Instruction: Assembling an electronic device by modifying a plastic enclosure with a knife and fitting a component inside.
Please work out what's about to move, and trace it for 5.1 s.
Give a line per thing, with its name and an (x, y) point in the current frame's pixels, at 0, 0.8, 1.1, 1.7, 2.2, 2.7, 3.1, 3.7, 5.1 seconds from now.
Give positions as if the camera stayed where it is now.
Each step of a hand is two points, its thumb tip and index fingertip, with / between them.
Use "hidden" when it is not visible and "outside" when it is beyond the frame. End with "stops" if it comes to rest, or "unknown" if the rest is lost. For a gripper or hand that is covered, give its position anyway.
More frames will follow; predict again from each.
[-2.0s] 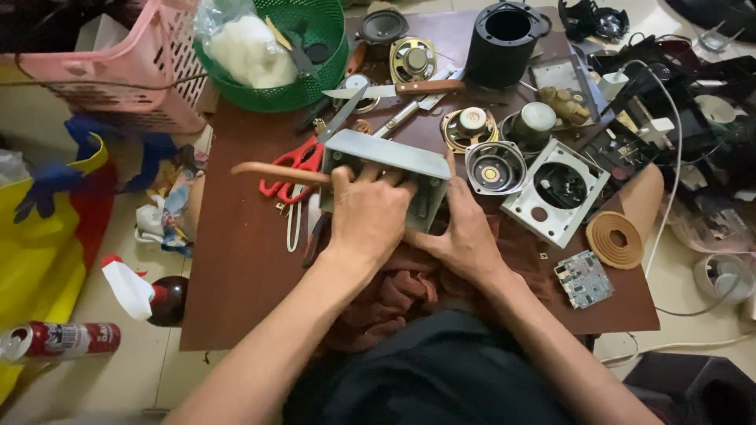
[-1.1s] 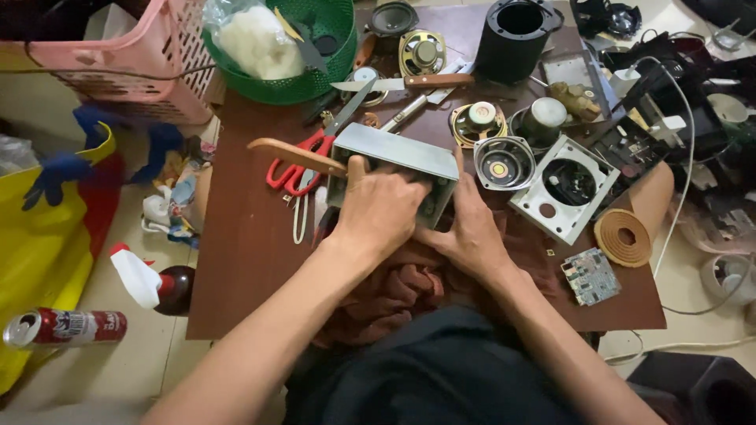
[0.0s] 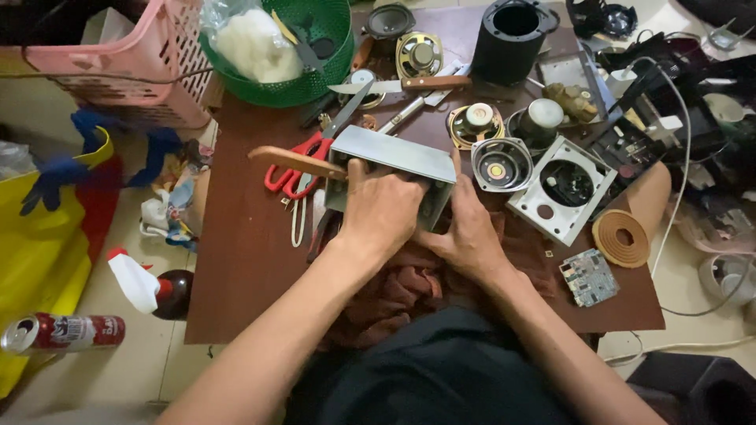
gray plastic enclosure: (393, 171) (397, 173) (396, 176) (399, 174) (409, 162) (415, 159) (404, 166) (402, 162) (424, 137)
knife with light wooden handle: (337, 172) (294, 223) (323, 269) (347, 287) (373, 251) (382, 246) (351, 249) (356, 245) (377, 258)
left hand: (406, 196)/(409, 209) (386, 208)/(390, 199) (390, 219)/(387, 214) (381, 251)/(392, 244) (399, 222)/(413, 208) (406, 224)/(425, 210) (383, 224)/(406, 207) (380, 218)/(387, 184) (395, 221)/(403, 214)
right hand: (408, 229)/(452, 148) (409, 229)/(445, 152) (407, 230)/(437, 171) (425, 224)/(446, 188) (455, 203)/(459, 196) (450, 205)/(465, 186) (448, 210)/(457, 189) (443, 210)/(444, 207) (406, 190)/(410, 210)

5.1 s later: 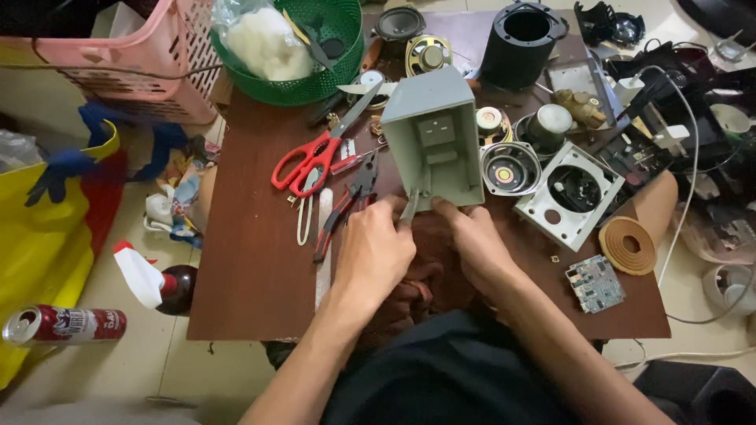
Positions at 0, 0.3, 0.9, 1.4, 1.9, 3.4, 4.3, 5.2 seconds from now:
gray plastic enclosure: (433, 139) (431, 141) (444, 152) (437, 154) (438, 174) (432, 178) (433, 175) (427, 178)
knife with light wooden handle: (384, 260) (386, 255) (343, 223) (336, 228) (365, 284) (371, 261) (369, 259) hidden
left hand: (403, 223)/(410, 216) (408, 219)/(405, 208) (387, 193)/(399, 165) (383, 184)/(377, 177) (388, 217)/(389, 210) (401, 239)/(382, 219) (377, 245)/(373, 238) (386, 238)/(385, 245)
right hand: (415, 192)/(417, 213) (417, 192)/(419, 210) (431, 232)/(496, 137) (425, 190)/(474, 127) (404, 230)/(482, 164) (400, 235)/(483, 165) (404, 234)/(472, 179) (391, 235)/(467, 180)

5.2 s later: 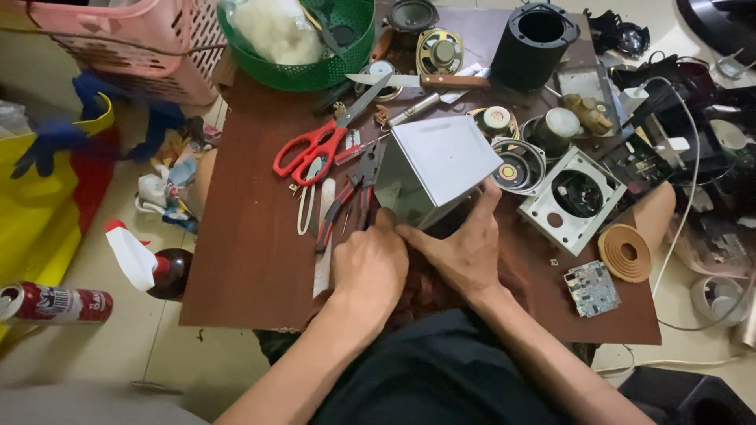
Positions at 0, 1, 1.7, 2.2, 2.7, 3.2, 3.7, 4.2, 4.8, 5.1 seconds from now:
gray plastic enclosure: (436, 171) (473, 176) (474, 180) (589, 134) (470, 180) (465, 177) (462, 180) (463, 179) (460, 180) (451, 174)
knife with light wooden handle: hidden (300, 231) (281, 212) stops
small razor blade: (352, 139) (352, 139) (352, 139) (352, 139) (352, 139) (352, 139) hidden hidden (361, 146) (404, 206)
left hand: (389, 230)/(387, 237) (311, 220)/(300, 226) (278, 193)/(270, 191) (406, 238)/(399, 226) (398, 189)/(366, 154) (367, 166)/(363, 165) (344, 167)/(349, 154) (343, 154)/(355, 144) (357, 151)/(355, 139) (407, 208)/(407, 201)
right hand: (396, 227)/(475, 175) (469, 208)/(512, 171) (490, 204)/(497, 178) (613, 178)/(571, 152) (484, 196)/(506, 169) (483, 198)/(502, 166) (480, 199)/(496, 169) (481, 199)/(492, 168) (474, 198)/(486, 168) (417, 230)/(493, 172)

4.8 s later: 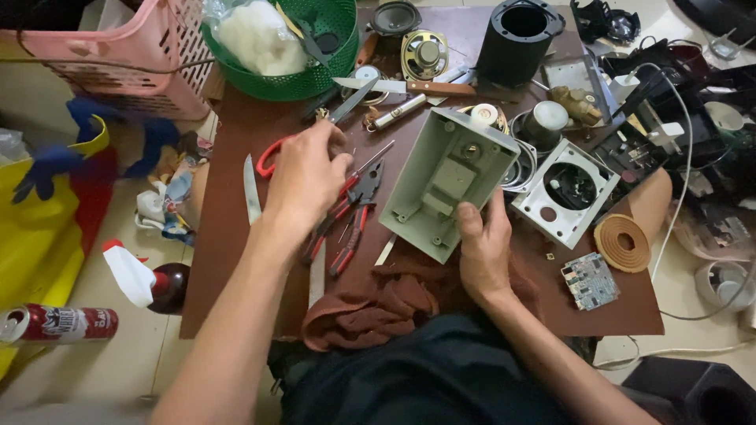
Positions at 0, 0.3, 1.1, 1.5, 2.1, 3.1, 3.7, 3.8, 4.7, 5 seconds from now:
gray plastic enclosure: (449, 183) (439, 177) (442, 158) (443, 157) (443, 153) (451, 143) (458, 149) (455, 149) (465, 155) (462, 154)
small razor blade: (350, 153) (393, 211) (413, 219) (411, 226) (418, 189) hidden hidden hidden hidden hidden
left hand: (345, 159)/(343, 147) (397, 214)/(396, 207) (406, 226)/(413, 213) (411, 233)/(394, 215) (393, 206)/(391, 187) (390, 209)/(390, 201) (394, 213)/(396, 203) (393, 217)/(394, 206) (397, 217)/(401, 206) (396, 216)/(401, 203)
right hand: (462, 201)/(475, 169) (408, 235)/(482, 173) (453, 201)/(461, 183) (419, 235)/(421, 212) (427, 196)/(429, 193) (435, 188)/(429, 193) (431, 197)/(430, 204) (433, 203)/(435, 204) (435, 211)/(444, 201) (437, 203)/(436, 208)

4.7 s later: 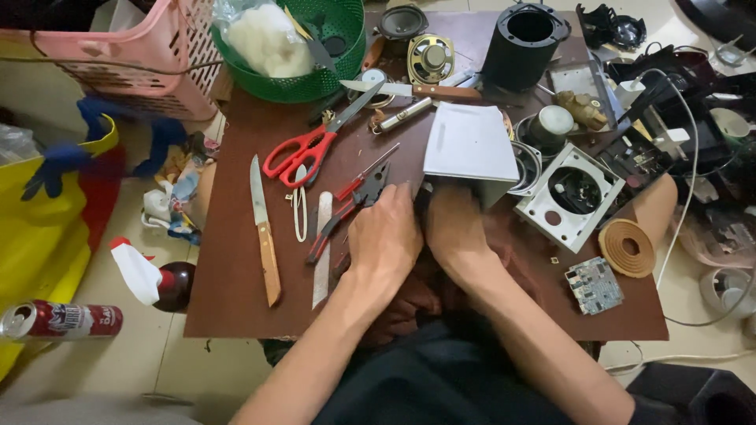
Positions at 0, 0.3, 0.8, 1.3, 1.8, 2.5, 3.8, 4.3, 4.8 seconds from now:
gray plastic enclosure: (469, 157) (465, 156) (467, 156) (462, 160) (451, 147) (458, 156) (474, 176) (463, 172) (434, 163)
small razor blade: hidden hidden hidden hidden (454, 211) (441, 225) hidden hidden hidden
left hand: (400, 218)/(405, 207) (399, 217)/(405, 204) (400, 219)/(407, 205) (397, 217)/(403, 204) (409, 190)/(402, 196) (414, 203)/(406, 204) (429, 253)/(433, 232) (416, 238)/(424, 218) (397, 205)/(392, 201)
right hand: (438, 213)/(447, 203) (440, 205)/(439, 210) (445, 205)/(441, 214) (441, 216)/(437, 224) (462, 221)/(459, 203) (454, 233)/(447, 223) (451, 238)/(449, 231) (462, 243)/(473, 245) (445, 215)/(492, 124)

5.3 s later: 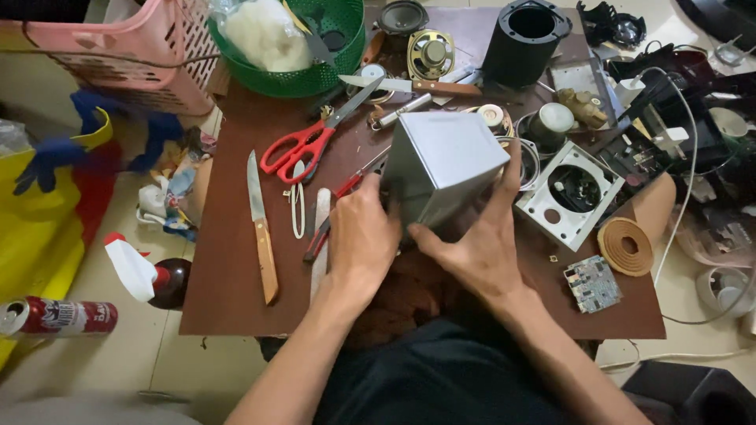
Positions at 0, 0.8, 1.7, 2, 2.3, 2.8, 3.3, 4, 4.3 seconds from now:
left hand: (389, 201)/(383, 200) (393, 212)/(392, 209) (396, 195)/(404, 190) (398, 201)/(400, 202) (400, 202)/(399, 205) (396, 201)/(397, 206) (391, 204)/(394, 206) (391, 202)/(400, 201) (390, 201)/(399, 201)
right hand: (413, 226)/(522, 141) (420, 238)/(476, 181) (430, 235)/(469, 196) (427, 239)/(466, 198) (427, 240)/(467, 201) (425, 243)/(463, 205) (426, 236)/(461, 208) stops

